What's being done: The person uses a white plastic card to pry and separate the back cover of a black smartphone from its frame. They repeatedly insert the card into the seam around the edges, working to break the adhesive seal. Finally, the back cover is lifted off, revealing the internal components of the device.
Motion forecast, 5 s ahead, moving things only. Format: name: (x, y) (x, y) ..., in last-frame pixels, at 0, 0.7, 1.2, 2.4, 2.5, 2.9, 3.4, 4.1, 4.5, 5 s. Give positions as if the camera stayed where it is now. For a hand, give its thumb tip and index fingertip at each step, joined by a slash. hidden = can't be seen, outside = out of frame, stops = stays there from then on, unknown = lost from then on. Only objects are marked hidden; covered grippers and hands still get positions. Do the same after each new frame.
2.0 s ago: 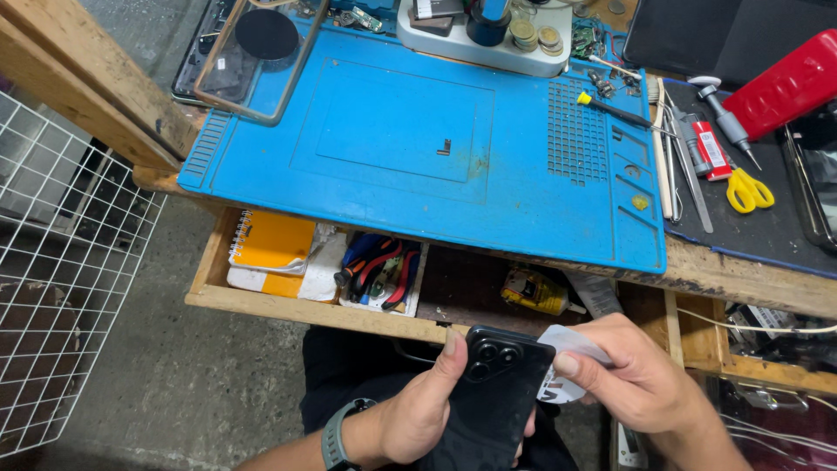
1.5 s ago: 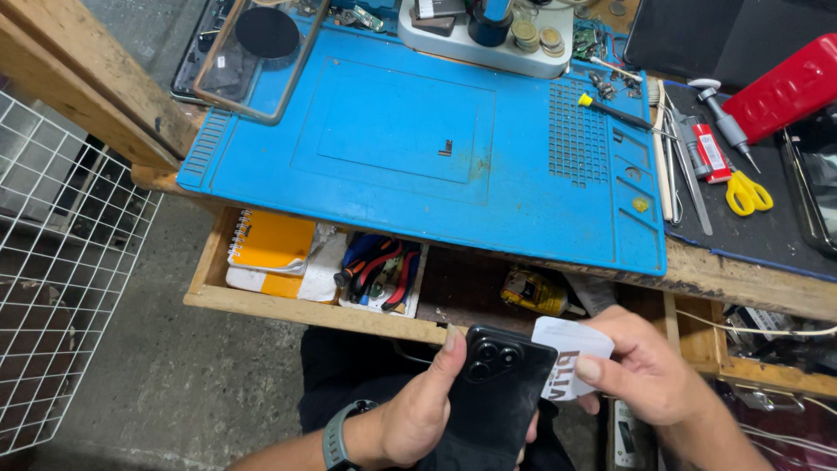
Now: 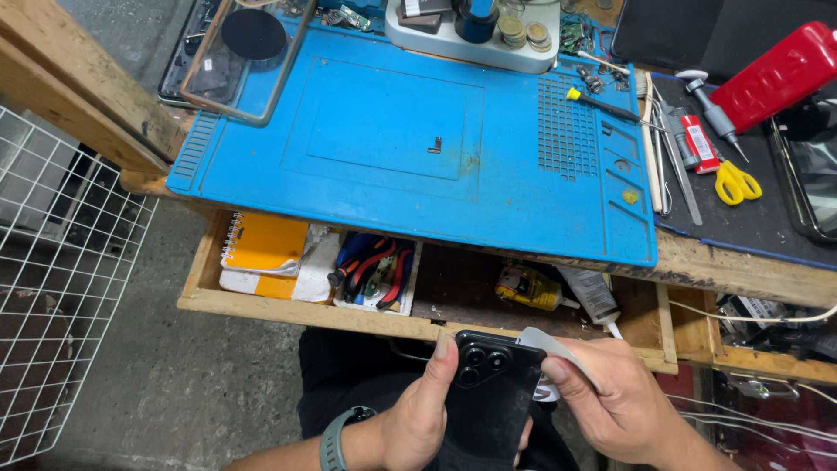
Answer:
black smartphone: (489, 403) (489, 397) (494, 403) (513, 405) (514, 404) (520, 411) stops
white plastic card: (552, 356) (558, 353) (559, 354) (565, 334) (566, 335) (580, 345) (565, 350) (569, 341) (567, 338) (567, 333)
left hand: (442, 332)/(528, 396) (439, 331)/(527, 396) (446, 334)/(534, 394) (480, 335)/(550, 400) (478, 336)/(552, 396) (486, 350)/(556, 370) (497, 351)/(569, 381) (497, 343)/(567, 362) (497, 340)/(568, 345) (493, 328)/(568, 382)
right hand: (548, 364)/(546, 373) (553, 369)/(537, 371) (558, 367)/(561, 370) (573, 344)/(602, 356) (558, 347)/(584, 352) (565, 373)/(556, 357) (555, 372)/(552, 359) (557, 361)/(542, 346) (551, 357)/(531, 336) (550, 349)/(531, 333)

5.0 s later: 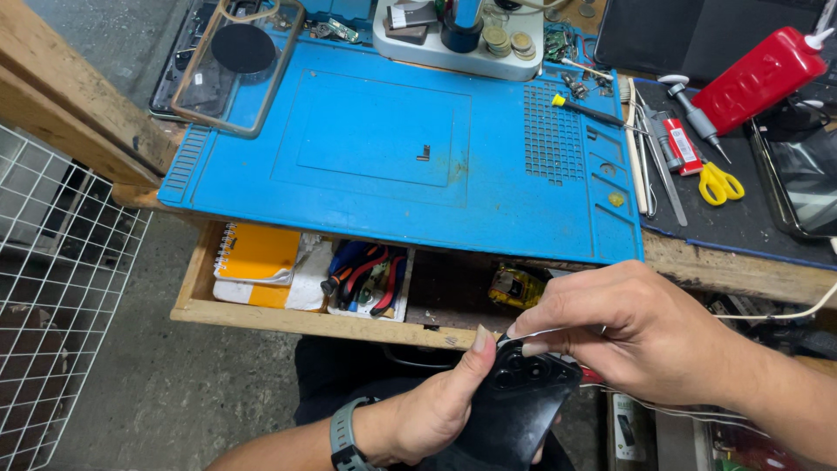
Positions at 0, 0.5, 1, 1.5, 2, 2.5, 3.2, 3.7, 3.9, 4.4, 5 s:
black smartphone: (515, 412) (504, 422) (510, 426) (512, 429) (486, 216) (439, 178) (431, 177) (432, 178) (435, 189) (504, 352) (477, 382)
white plastic card: (555, 332) (549, 339) (529, 363) (507, 385) (604, 178) (562, 148) (551, 137) (543, 140) (582, 139) (636, 273) (587, 307)
left hand: (483, 330)/(558, 382) (484, 330)/(541, 404) (487, 328)/(530, 438) (485, 339)/(542, 420) (490, 303)/(460, 226) (465, 246)/(426, 201) (460, 246)/(436, 194) (461, 244)/(434, 195) (493, 251)/(431, 202) (495, 290)/(553, 334) (413, 335)/(518, 345)
right hand: (538, 349)/(519, 334) (549, 361)/(543, 352) (555, 385)/(559, 365) (561, 379)/(549, 382) (578, 216)/(558, 201) (579, 168)/(545, 150) (560, 159)/(550, 146) (559, 145)/(560, 146) (570, 163)/(555, 141) (612, 290)/(599, 273) (565, 321)/(560, 298)

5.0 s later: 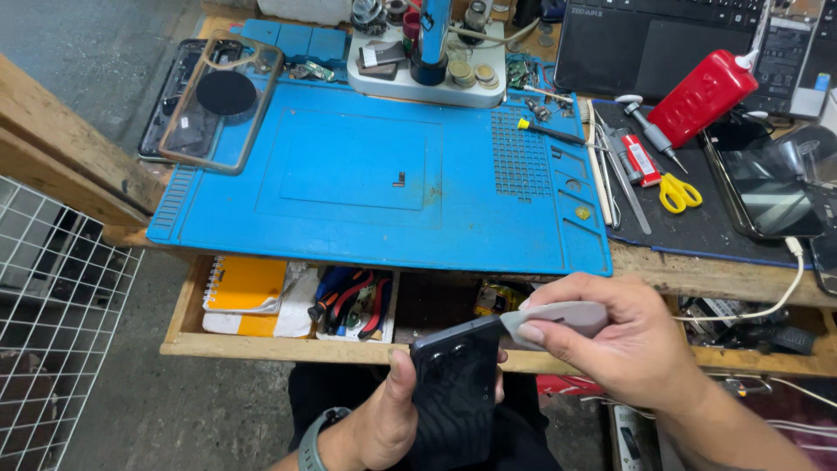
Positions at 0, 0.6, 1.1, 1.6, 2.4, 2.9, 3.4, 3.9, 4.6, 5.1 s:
black smartphone: (455, 396) (452, 399) (450, 405) (453, 408) (452, 416) (462, 417) (464, 416) (461, 415) (463, 415) (447, 413)
white plastic card: (556, 319) (533, 346) (537, 365) (531, 368) (524, 371) (526, 368) (529, 370) (533, 379) (530, 377) (516, 381)
left hand: (390, 353)/(496, 360) (394, 351)/(484, 364) (380, 356)/(485, 369) (395, 353)/(484, 368) (401, 354)/(483, 376) (413, 366)/(491, 372) (414, 389)/(495, 388) (411, 373)/(496, 388) (418, 358)/(495, 386) (389, 374)/(479, 379)
right hand: (537, 333)/(531, 312) (518, 351)/(513, 333) (518, 377)/(514, 360) (509, 375)/(506, 358) (505, 372)/(503, 356) (507, 370)/(504, 355) (511, 381)/(509, 372) (513, 393)/(511, 381) (495, 393)/(500, 395) (489, 399)/(494, 393)

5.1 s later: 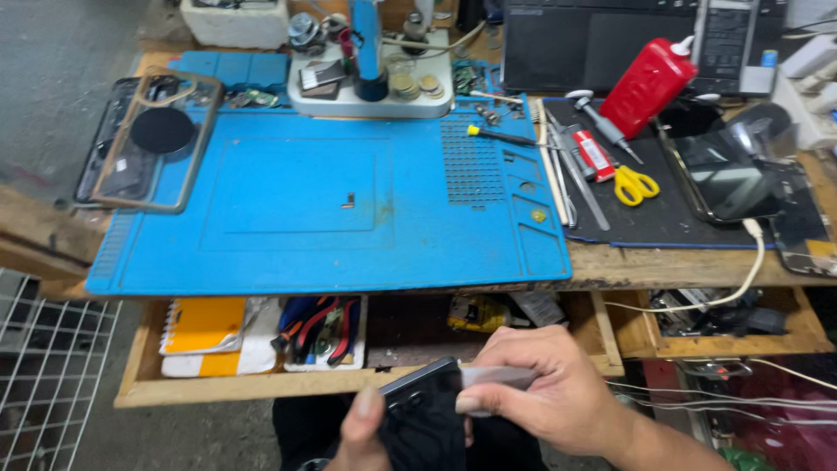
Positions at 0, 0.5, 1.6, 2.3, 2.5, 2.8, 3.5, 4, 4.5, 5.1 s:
black smartphone: (425, 419) (408, 86) (412, 59) (403, 69) (398, 69) (398, 76) (399, 83) (391, 86) (392, 81) (406, 138)
white plastic card: (496, 381) (470, 171) (466, 136) stops
left hand: (360, 385)/(459, 379) (354, 39)/(451, 49) (392, 45)/(426, 29) (367, 38)/(426, 27) (366, 37)/(436, 38) (376, 36)/(444, 50) (384, 49)/(436, 58) (361, 33)/(428, 56) (360, 39)/(422, 57) (405, 203)/(424, 151)
right hand: (467, 402)/(473, 395) (443, 195)/(455, 148) (427, 93)/(437, 21) (432, 83)/(428, 62) (430, 90)/(426, 69) (426, 103)/(426, 78) (432, 112)/(434, 93) (427, 112)/(424, 94) (431, 101)/(426, 83) (423, 160)/(433, 114)

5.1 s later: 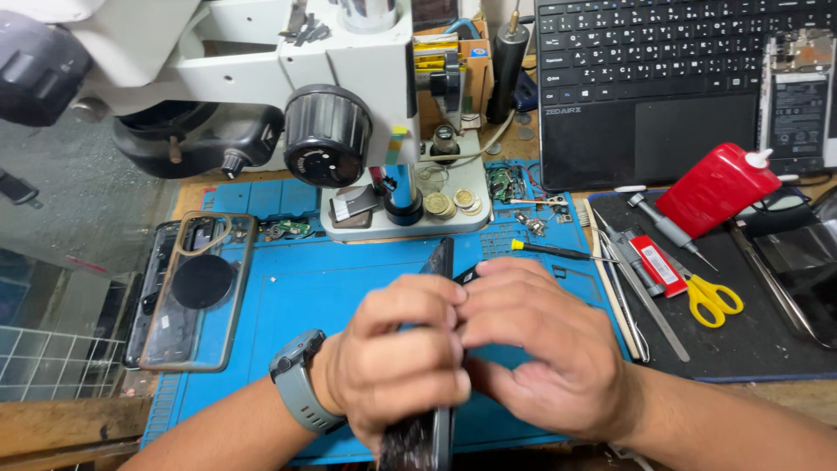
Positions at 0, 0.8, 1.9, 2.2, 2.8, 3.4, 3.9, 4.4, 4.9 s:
black smartphone: (438, 353) (449, 346) (411, 312) (406, 303) (410, 291) (421, 294) (423, 300) (424, 292) (425, 284)
left hand: (446, 447)/(461, 381) (447, 429)/(454, 408) (405, 382)/(446, 248) (401, 348)/(440, 240) (396, 328)/(441, 234) (405, 351)/(445, 233) (416, 353)/(456, 239) (420, 329)/(454, 240) (412, 321)/(453, 235)
right hand: (460, 360)/(466, 330) (471, 388)/(469, 349) (449, 295)/(444, 273) (450, 289)/(447, 270) (457, 293)/(472, 282) (458, 287)/(447, 254) (451, 287)/(449, 268) (460, 287)/(459, 270) (463, 282)/(465, 269)

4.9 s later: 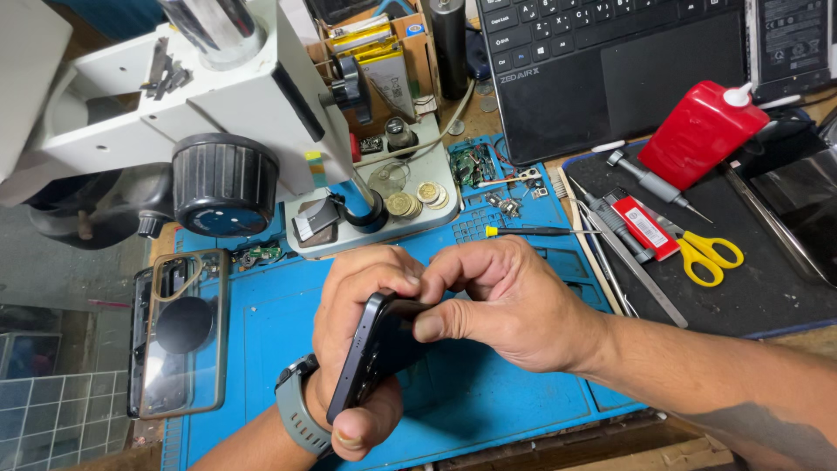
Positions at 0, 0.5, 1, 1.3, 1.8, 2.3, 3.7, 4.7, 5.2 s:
black smartphone: (375, 347) (374, 314) (367, 342) (356, 348) (356, 363) (352, 374) (374, 416) (383, 458) (396, 449)
left hand: (337, 432)/(404, 278) (352, 406)/(375, 269) (307, 458)/(378, 269) (268, 468)/(370, 274) (261, 438)/(367, 282) (258, 427)/(366, 287) (297, 470)/(398, 324) outside/(381, 378) outside/(408, 364)
right hand: (424, 326)/(425, 311) (441, 327)/(442, 304) (433, 365)/(433, 333) (446, 403)/(442, 388) (440, 431)/(438, 430) (442, 461)/(424, 453) (462, 460)/outside (472, 466)/(454, 453) (463, 439)/(435, 429)

